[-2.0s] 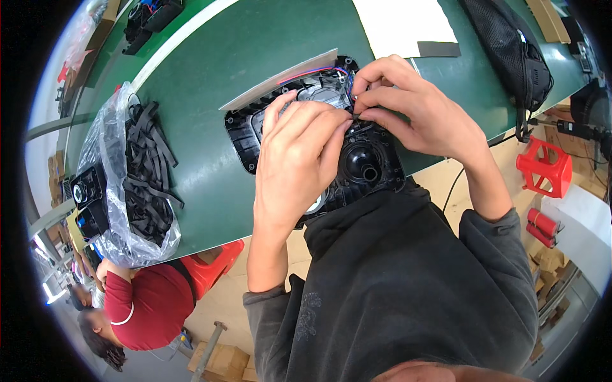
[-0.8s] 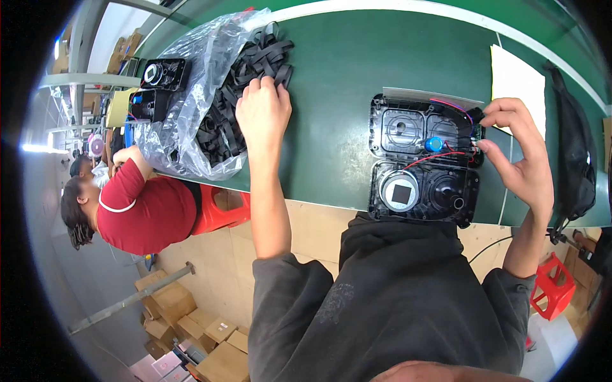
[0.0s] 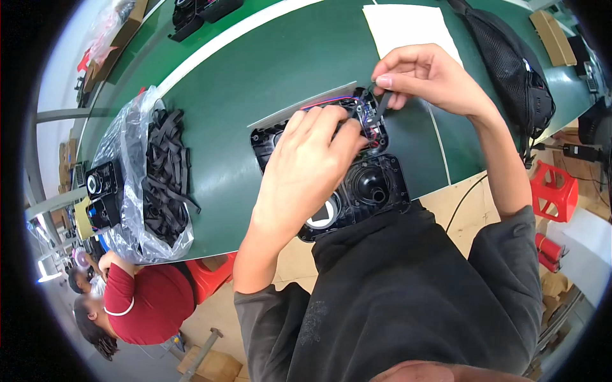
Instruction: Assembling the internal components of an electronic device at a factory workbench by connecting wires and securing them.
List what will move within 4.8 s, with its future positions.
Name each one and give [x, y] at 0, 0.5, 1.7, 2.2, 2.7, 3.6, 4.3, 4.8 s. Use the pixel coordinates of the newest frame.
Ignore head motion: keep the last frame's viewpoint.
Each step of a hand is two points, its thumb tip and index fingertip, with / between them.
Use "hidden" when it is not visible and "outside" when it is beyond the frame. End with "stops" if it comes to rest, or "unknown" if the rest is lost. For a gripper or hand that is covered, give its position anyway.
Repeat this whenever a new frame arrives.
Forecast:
black plastic speaker housing with wires: [335, 164] [339, 155] [338, 159] [336, 161] [335, 164] [331, 163] [297, 157] [173, 23]
black fabric loop strap: [381, 107] [360, 96] [382, 82] [386, 82] [389, 79] [386, 75] [265, 62] hidden
left hand: [357, 144]/[356, 128] [339, 128]/[334, 122] [356, 138]/[363, 90] [359, 141]/[360, 92] [365, 150]/[359, 97] [323, 242]/[294, 200] [328, 231]/[293, 220] [221, 25]/[190, 27]
right hand: [383, 84]/[373, 81] [375, 92]/[366, 86] [404, 73]/[395, 67] [409, 73]/[401, 68] [393, 82]/[376, 69] [395, 63]/[383, 40] outside outside

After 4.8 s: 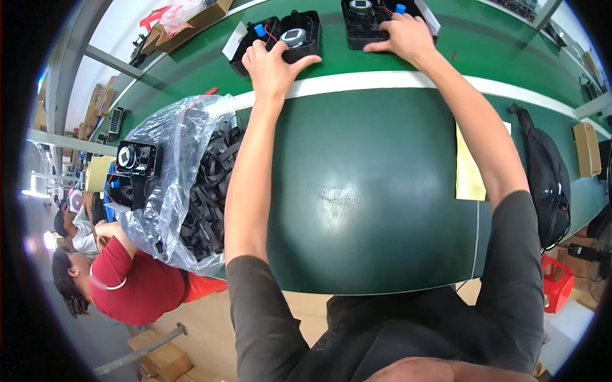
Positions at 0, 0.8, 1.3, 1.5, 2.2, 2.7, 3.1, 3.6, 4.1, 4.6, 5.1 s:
black plastic speaker housing with wires: [277, 40] [302, 68] [302, 68] [302, 68] [302, 68] hidden hidden hidden hidden hidden hidden
black plastic speaker housing with wires: [382, 23] [383, 250] [393, 262] [393, 262] [394, 257] [393, 256] [391, 259] [392, 257] [385, 255] [388, 251] [391, 254]
left hand: [317, 62]/[285, 49] [359, 309]/[362, 253] [382, 239]/[389, 211] [404, 206]/[418, 183] [394, 204]/[411, 197] [389, 209]/[404, 195] [397, 220]/[405, 202] [379, 323]/[388, 272] [378, 315]/[385, 265] [380, 293]/[372, 237] [386, 297]/[374, 242]
right hand: [370, 53]/[386, 30] [434, 283]/[413, 259] [418, 226]/[432, 197] [419, 225]/[431, 199] [426, 201]/[428, 198] [425, 201]/[427, 200] [424, 210]/[420, 201] [441, 236]/[435, 217] [424, 253]/[427, 224] [412, 258]/[433, 220] [413, 259]/[434, 208]

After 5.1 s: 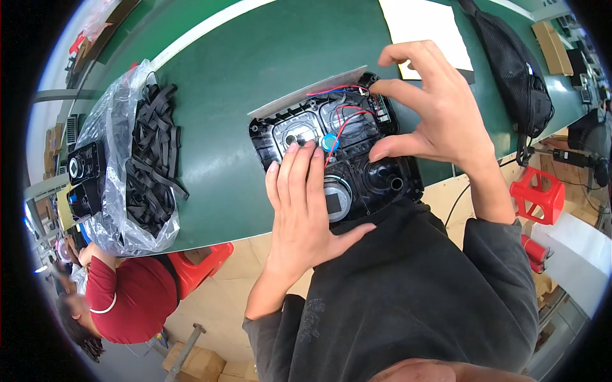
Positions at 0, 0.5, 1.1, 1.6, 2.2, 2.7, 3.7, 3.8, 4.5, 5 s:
small piece of black tape: hidden hidden [441, 75] [448, 77] [361, 116] [369, 116] [377, 127] [379, 128] hidden hidden
left hand: [360, 220]/[316, 149] [353, 203]/[314, 135] [352, 131]/[344, 116] [349, 123]/[344, 121] [347, 120]/[342, 128] [353, 124]/[348, 120] [367, 134]/[368, 126] [367, 138]/[369, 131] [362, 137]/[363, 130] [376, 141]/[370, 93]
right hand: [372, 160]/[379, 91] [367, 143]/[371, 85] [448, 80]/[443, 67] [454, 80]/[455, 74] [372, 122]/[372, 110] [372, 121]/[369, 107] [391, 127]/[388, 118] [393, 128]/[392, 119] [394, 129]/[390, 120] [395, 117]/[391, 101]

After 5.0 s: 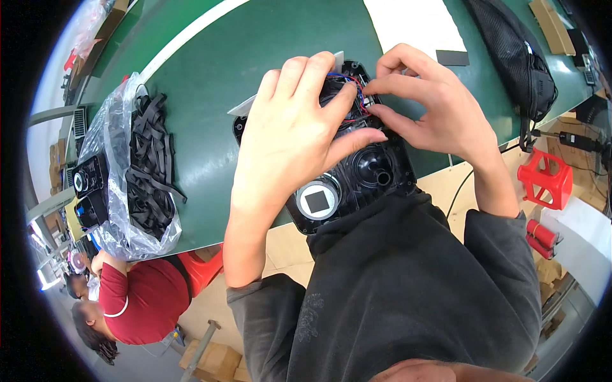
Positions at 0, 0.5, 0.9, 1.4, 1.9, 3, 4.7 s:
left hand: [362, 133]/[350, 84] [381, 163]/[356, 83] [362, 148]/[346, 89] [394, 153]/[353, 89] [404, 134]/[352, 86] [283, 132]/[279, 117] [336, 101]/[334, 82]
right hand: [381, 107]/[374, 90] [379, 107]/[377, 92] [379, 110]/[372, 92] [380, 109]/[376, 94] [394, 119]/[394, 86] [368, 74]/[346, 45] [365, 63]/[358, 57]

